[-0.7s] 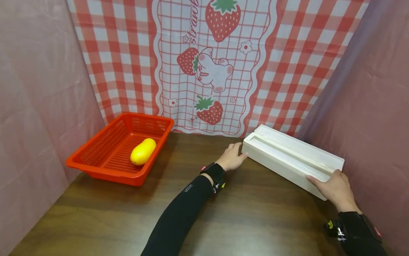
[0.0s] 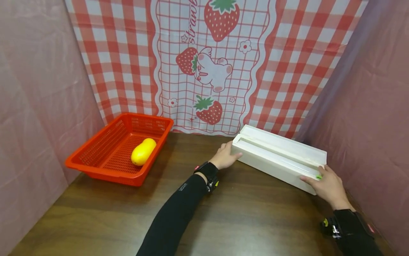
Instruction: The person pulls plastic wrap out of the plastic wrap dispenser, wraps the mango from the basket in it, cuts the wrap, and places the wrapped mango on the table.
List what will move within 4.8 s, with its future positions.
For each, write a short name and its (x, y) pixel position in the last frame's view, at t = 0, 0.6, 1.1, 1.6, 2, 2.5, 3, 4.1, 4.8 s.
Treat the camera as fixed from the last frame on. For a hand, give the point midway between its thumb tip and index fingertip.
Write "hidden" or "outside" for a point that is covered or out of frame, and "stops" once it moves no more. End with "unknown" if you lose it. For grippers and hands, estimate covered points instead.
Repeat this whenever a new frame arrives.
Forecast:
white plastic wrap dispenser: (279, 158) (255, 154) (235, 151) (221, 148) (215, 146) (215, 143) stops
left hand: (241, 146) (225, 146) (207, 148) (195, 148) (191, 145) (191, 142) (191, 140) (196, 140) (191, 138)
right hand: (313, 169) (286, 164) (266, 157) (253, 152) (248, 149) (246, 146) (246, 145) stops

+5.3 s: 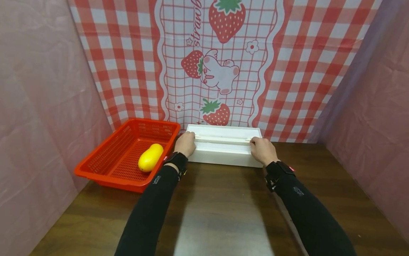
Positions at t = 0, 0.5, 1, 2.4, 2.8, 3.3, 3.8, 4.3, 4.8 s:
left hand: (197, 141) (198, 139) (198, 138) (198, 134) stops

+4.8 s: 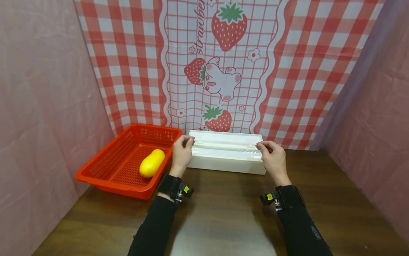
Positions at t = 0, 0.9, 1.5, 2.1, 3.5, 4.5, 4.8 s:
left hand: (198, 139) (197, 138) (196, 137) (196, 136) (195, 132) stops
right hand: (262, 144) (262, 143) (263, 143) (263, 141) (266, 138) stops

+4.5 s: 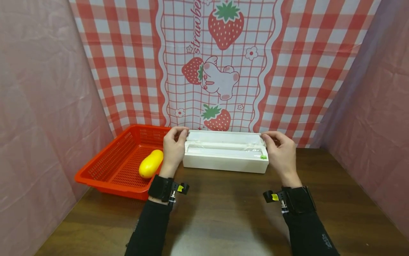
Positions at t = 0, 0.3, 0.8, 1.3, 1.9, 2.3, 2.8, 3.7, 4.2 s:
left hand: (192, 130) (191, 129) (191, 128) (190, 128) (189, 126) (188, 125) (187, 124) (185, 123) (184, 122)
right hand: (266, 135) (267, 134) (269, 133) (270, 132) (271, 131) (271, 131) (273, 130) stops

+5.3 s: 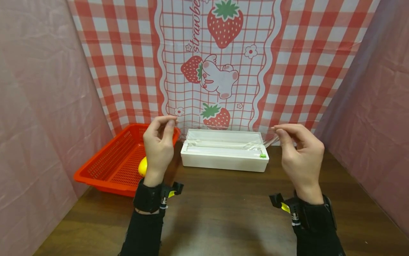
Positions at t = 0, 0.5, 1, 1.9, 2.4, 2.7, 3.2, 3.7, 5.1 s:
clear plastic wrap sheet: (225, 134) (226, 135) (226, 137) (224, 150) (220, 163) (221, 177) (222, 187) (225, 196) (224, 200)
left hand: (180, 119) (178, 120) (177, 121) (178, 140) (180, 152) (183, 167) (185, 189) (191, 211) (185, 240)
right hand: (279, 129) (283, 129) (283, 133) (283, 156) (271, 170) (267, 185) (266, 209) (269, 226) (267, 249)

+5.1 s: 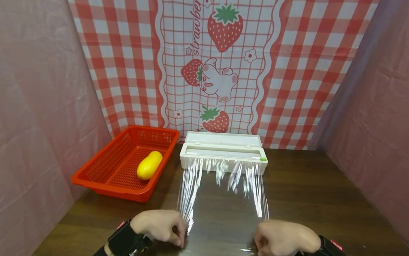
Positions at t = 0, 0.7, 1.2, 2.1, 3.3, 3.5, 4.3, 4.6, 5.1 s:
yellow mango: (150, 165) (150, 165) (150, 165) (150, 165) (150, 165) (151, 165) (145, 168) (145, 169) (143, 153)
left hand: (184, 244) (187, 245) (187, 246) (183, 179) unknown

